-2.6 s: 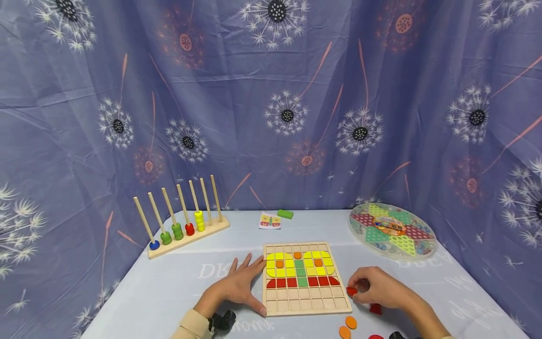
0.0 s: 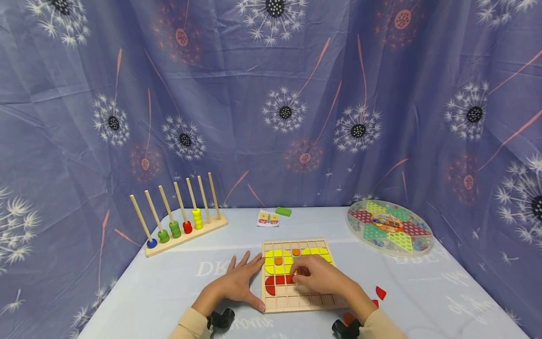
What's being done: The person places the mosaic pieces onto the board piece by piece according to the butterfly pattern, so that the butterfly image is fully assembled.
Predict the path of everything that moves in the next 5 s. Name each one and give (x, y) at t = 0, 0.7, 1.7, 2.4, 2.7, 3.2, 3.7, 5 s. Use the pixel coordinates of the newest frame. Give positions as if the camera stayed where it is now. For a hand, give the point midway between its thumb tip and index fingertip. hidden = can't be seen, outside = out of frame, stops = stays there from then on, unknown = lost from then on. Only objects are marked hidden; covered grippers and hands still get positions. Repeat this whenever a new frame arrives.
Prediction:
orange round mosaic piece: (348, 318) (350, 320) (359, 289) (359, 285) (359, 285) (359, 285) (357, 281) (355, 275)
orange round mosaic piece: (343, 329) (343, 329) hidden hidden (362, 290) stops
right hand: (293, 281) (345, 306) (365, 303) (372, 305) (371, 314) outside (372, 287) (353, 279)

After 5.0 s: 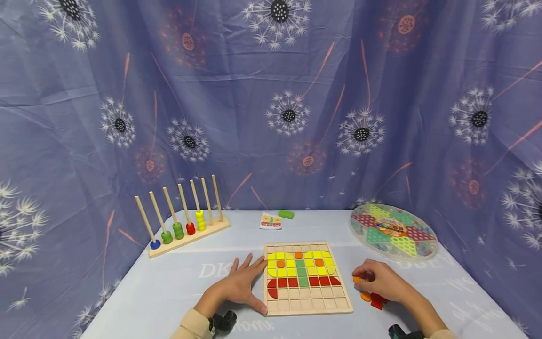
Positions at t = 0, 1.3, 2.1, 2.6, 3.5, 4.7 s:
orange round mosaic piece: (358, 280) (298, 281) (282, 294) stops
red quarter-circle mosaic piece: (377, 300) (377, 300) (377, 300) (378, 297) (379, 294) (368, 280)
right hand: (355, 283) (297, 285) (280, 298) (326, 288) (375, 290) (374, 281)

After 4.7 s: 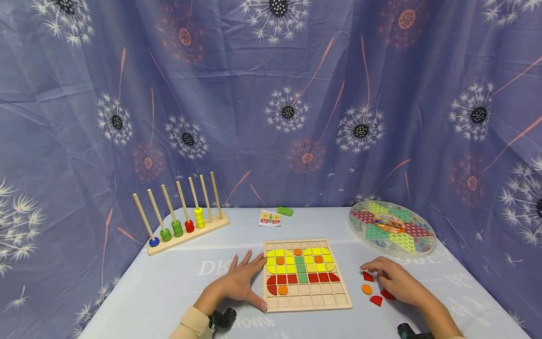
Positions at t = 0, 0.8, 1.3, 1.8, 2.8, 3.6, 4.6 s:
red quarter-circle mosaic piece: (368, 276) (367, 279) (336, 274) (302, 282) (293, 287) stops
right hand: (373, 277) (364, 285) (334, 279) (300, 289) (290, 293) (358, 283) (402, 298)

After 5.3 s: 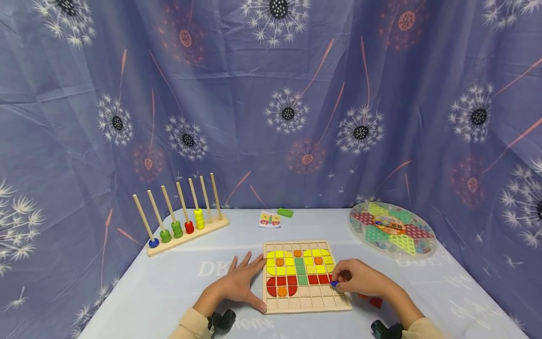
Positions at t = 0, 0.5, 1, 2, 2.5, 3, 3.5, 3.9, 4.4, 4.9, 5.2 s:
red quarter-circle mosaic piece: (376, 302) (376, 302) (376, 302) (376, 302) (376, 302) (375, 296) (375, 289) (374, 286) (360, 279) (328, 285) (316, 288)
blue semicircle mosaic piece: (335, 282) (306, 283) stops
right hand: (337, 288) (308, 288) (305, 292) (318, 279) (358, 290) (371, 300) (376, 291) (373, 290) (360, 283) (329, 291) (317, 294)

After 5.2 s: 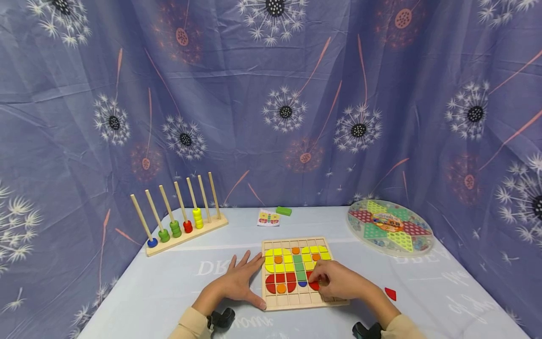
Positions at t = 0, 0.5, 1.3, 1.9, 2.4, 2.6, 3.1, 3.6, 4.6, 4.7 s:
orange round mosaic piece: hidden hidden (360, 286) (333, 280) (325, 283) stops
red quarter-circle mosaic piece: (390, 294) (390, 294) (390, 294) (390, 294) (390, 294) (390, 294) (390, 294) (384, 287) (377, 282) (377, 282)
right hand: (315, 292) (315, 286) (360, 292) (333, 285) (327, 286) (335, 281) (386, 286) (384, 287) (374, 289) (374, 288)

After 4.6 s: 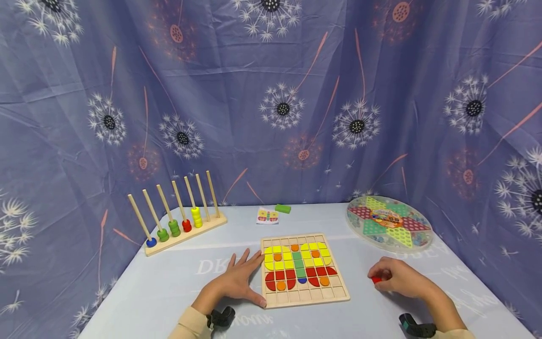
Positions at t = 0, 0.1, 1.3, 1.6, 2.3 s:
red quarter-circle mosaic piece: (377, 279) (376, 279) (338, 279) stops
right hand: (374, 285) (373, 285) (335, 285) (333, 284) (335, 278)

